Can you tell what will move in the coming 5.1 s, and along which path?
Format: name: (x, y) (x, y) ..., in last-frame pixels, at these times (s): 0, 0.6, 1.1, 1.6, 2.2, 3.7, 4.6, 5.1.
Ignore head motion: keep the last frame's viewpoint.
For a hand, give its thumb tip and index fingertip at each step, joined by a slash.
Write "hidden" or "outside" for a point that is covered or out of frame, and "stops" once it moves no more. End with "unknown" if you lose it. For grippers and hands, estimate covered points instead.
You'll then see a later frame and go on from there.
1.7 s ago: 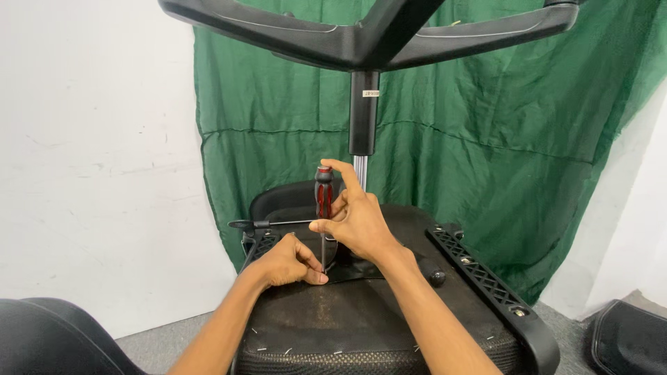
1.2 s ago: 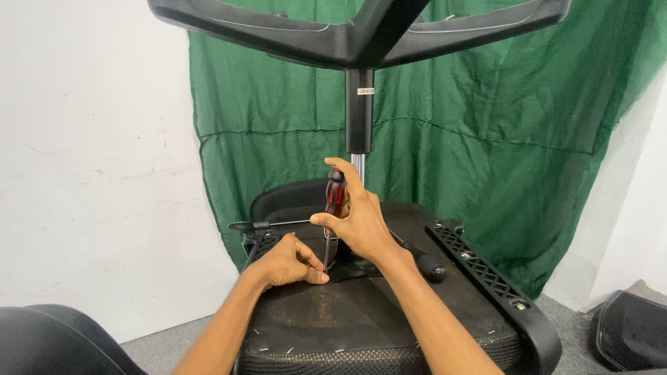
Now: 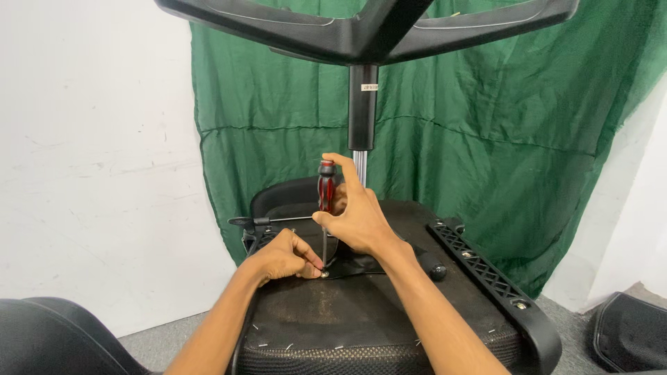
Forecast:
left hand: (314, 275)/(319, 269) (317, 276)/(318, 271) (318, 276)/(317, 269) (302, 263)/(306, 259) (308, 262)/(307, 260) (316, 266)/(308, 264) stops

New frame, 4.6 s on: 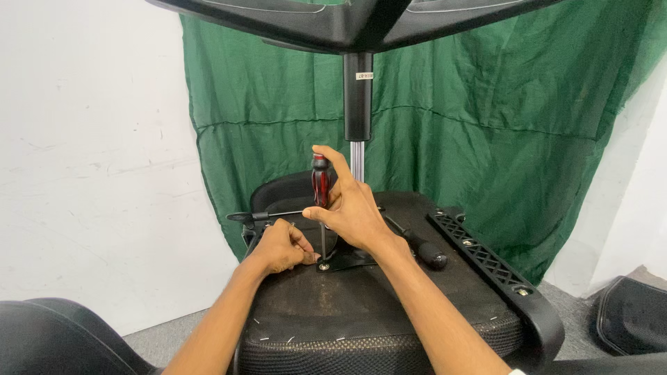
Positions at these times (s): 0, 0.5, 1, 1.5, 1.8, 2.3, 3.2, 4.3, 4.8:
left hand: (317, 260)/(307, 257) (316, 260)/(307, 257) (311, 266)/(316, 259) (318, 274)/(316, 261) stops
right hand: (309, 215)/(321, 149) (313, 215)/(320, 149) (320, 209)/(319, 149) (319, 211)/(317, 147) (311, 216)/(320, 150) (312, 212)/(311, 145) (325, 209)/(323, 148) (319, 215)/(317, 145) (319, 216)/(314, 148)

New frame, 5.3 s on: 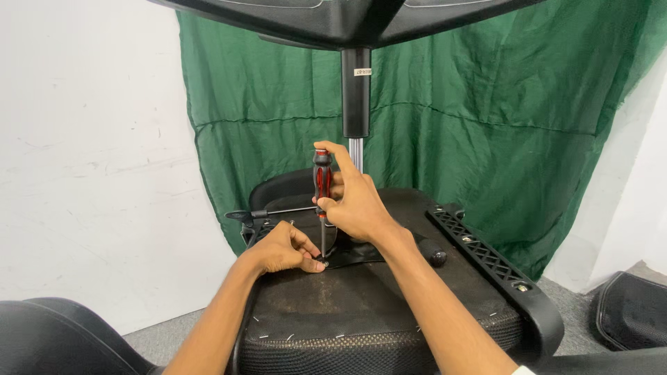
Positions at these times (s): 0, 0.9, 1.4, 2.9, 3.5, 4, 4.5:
right hand: (320, 203)/(318, 144) (313, 201)/(329, 146) (313, 205)/(326, 145) (313, 210)/(325, 141) (315, 218)/(316, 141) stops

